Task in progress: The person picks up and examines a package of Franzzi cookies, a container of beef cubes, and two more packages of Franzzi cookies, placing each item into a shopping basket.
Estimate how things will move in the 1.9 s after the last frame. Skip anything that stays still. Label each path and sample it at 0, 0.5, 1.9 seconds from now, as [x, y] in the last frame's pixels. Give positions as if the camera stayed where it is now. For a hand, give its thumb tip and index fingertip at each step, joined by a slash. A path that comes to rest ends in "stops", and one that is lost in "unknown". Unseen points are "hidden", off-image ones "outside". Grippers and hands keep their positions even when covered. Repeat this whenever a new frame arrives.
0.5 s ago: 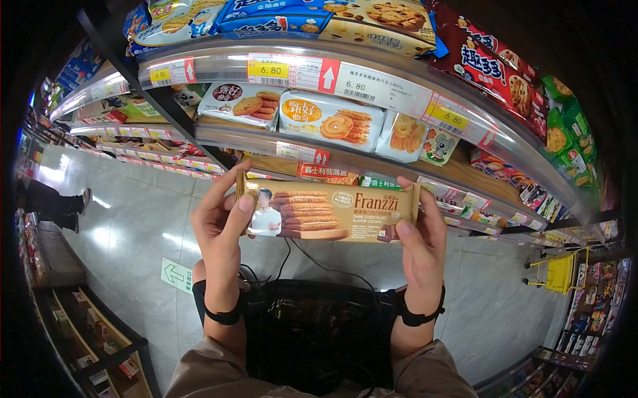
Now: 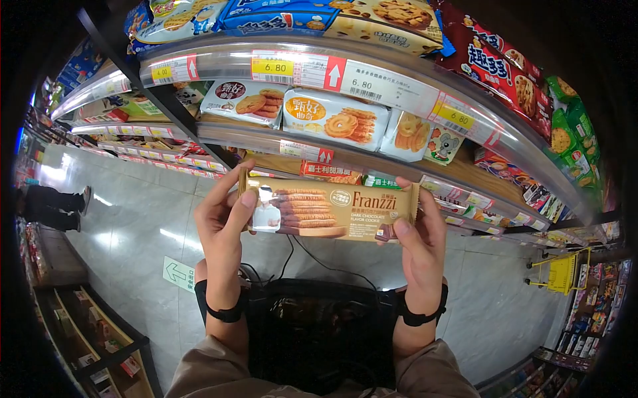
gold Franzzi cookie package: [329, 209] [329, 207] [303, 231]
left hand: [250, 190]/[248, 163] [253, 190]/[249, 163] [333, 259]/[310, 205]
right hand: [399, 222]/[401, 181] [400, 218]/[403, 180] [356, 249]/[364, 210]

